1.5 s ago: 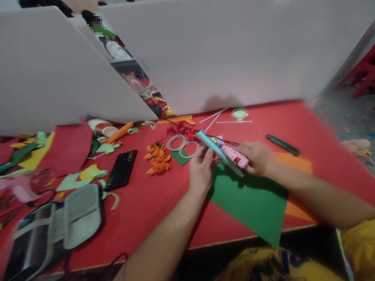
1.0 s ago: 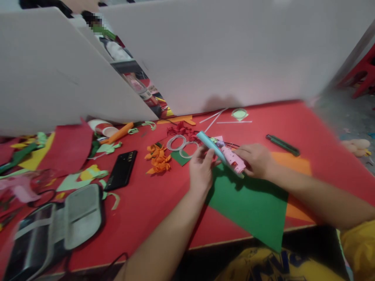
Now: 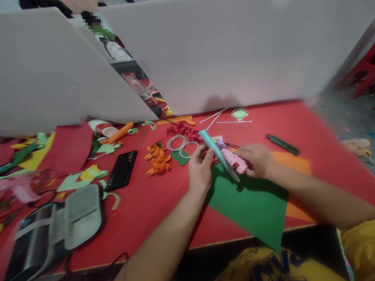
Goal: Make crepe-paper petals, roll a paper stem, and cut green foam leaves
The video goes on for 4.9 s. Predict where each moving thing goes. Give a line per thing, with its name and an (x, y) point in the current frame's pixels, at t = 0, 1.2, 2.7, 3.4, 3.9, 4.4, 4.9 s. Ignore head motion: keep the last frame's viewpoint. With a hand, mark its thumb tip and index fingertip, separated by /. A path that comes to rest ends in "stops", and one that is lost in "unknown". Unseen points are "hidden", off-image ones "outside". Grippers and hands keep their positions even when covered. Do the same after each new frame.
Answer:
light blue paper tube: (219, 155) (225, 165) (223, 164) (221, 167) (219, 162) stops
pink glue gun: (234, 160) (234, 153) (235, 155) (243, 142) (246, 141) (243, 148) (245, 146)
left hand: (213, 148)/(211, 145) (222, 152)/(218, 148) (219, 150)/(216, 146) (217, 150)/(218, 146) (215, 149)/(215, 147) (218, 151)/(216, 146) (220, 153)/(218, 146)
right hand: (240, 166)/(232, 158) (239, 159)/(232, 151) (236, 160)/(234, 158) (236, 150)/(237, 146) (241, 148)/(237, 144) (239, 153)/(241, 153) (239, 151)/(242, 152)

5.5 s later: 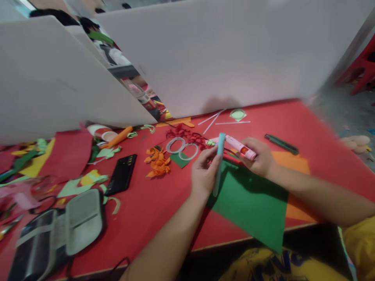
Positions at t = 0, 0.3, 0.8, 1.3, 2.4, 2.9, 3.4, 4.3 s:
light blue paper tube: (219, 164) (218, 164) (215, 166) (213, 168) (214, 166) (215, 167) (214, 167) (208, 167)
pink glue gun: (241, 148) (242, 147) (244, 142) (245, 141) (250, 133) stops
left hand: (221, 155)/(216, 147) (219, 154)/(217, 147) (212, 150)/(212, 146) (213, 149)/(214, 146) (213, 148)/(215, 147) (213, 148)/(218, 148) (210, 146)/(218, 145) (198, 145)/(209, 154)
right hand: (236, 153)/(240, 153) (236, 153)/(240, 153) (239, 148)/(244, 150) (239, 146)/(240, 145) (243, 138)/(242, 136) stops

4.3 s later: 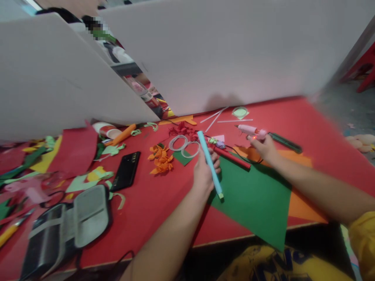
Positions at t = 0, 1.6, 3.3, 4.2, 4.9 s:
light blue paper tube: (210, 165) (209, 164) (217, 165) (230, 152) (233, 153)
pink glue gun: (252, 131) (253, 131) hidden (254, 114) (254, 114)
left hand: (200, 143)/(212, 151) (201, 143)/(210, 156) (212, 143)/(221, 152) (224, 156)/(217, 152) (219, 160)/(216, 153)

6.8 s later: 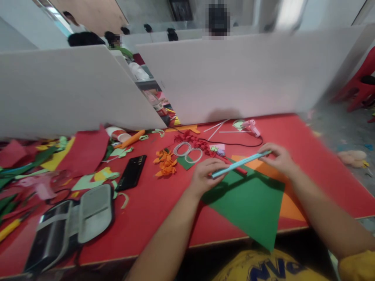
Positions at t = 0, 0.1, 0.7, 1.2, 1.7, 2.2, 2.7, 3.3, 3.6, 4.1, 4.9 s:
light blue paper tube: (240, 163) (240, 163) (240, 165) (240, 164) (240, 164) (240, 168) (296, 130) (289, 139) stops
red rolled paper stem: (236, 167) (236, 167) (236, 167) (236, 167) (236, 167) (236, 167) (234, 167) (211, 166) (194, 179) stops
left hand: (226, 173)/(230, 167) (226, 172)/(228, 168) (226, 175)/(227, 172) (228, 174)/(229, 166) (215, 156)/(219, 153) (214, 155)/(218, 149) (224, 166)/(228, 162) (204, 182)/(213, 181) (190, 198)/(199, 192) (221, 195)/(211, 181) (208, 195)/(209, 189)
right hand: (258, 157)/(258, 154) (258, 158)/(258, 154) (258, 158)/(258, 156) (259, 157)/(258, 155) (257, 159)/(258, 157) (256, 163)/(256, 161) (303, 135)/(307, 137) (278, 151)/(279, 150) (271, 159)/(273, 157) (261, 197)/(261, 176) (263, 191)/(261, 173)

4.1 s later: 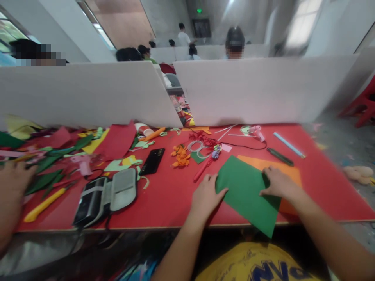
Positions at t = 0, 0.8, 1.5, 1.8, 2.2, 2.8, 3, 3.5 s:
large green sheet: (248, 192) (250, 190) (254, 184) (252, 180) (248, 176) (250, 172) (250, 173) (249, 178)
left hand: (225, 189)/(217, 176) (214, 187)/(215, 183) (223, 186)/(217, 173) (227, 176)/(223, 171) (223, 177)/(221, 175) (222, 173)/(222, 168) (226, 177)/(224, 169) (168, 157)/(159, 159)
right hand: (261, 194)/(262, 177) (263, 190)/(263, 174) (275, 177)/(269, 171) (275, 164)/(273, 158) (267, 168)/(266, 163) (267, 167)/(266, 162) (267, 166)/(267, 164) (264, 168)/(266, 167)

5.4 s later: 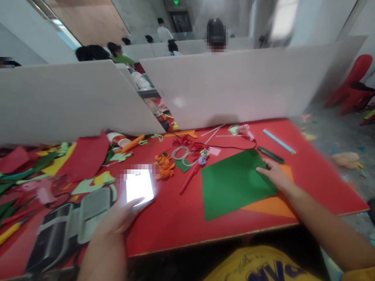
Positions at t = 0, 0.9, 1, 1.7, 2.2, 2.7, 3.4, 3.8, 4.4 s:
large green sheet: (237, 183) (237, 186) (237, 186) (236, 191) (235, 194) (235, 193) (241, 185) (236, 186) (253, 199)
right hand: (256, 169)/(255, 164) (255, 170)/(255, 167) (255, 170)/(255, 167) (254, 172)/(252, 168) (254, 174)/(252, 169) (254, 174)/(251, 169) (261, 170)/(258, 160) (265, 171)/(265, 169) (275, 214)/(271, 215)

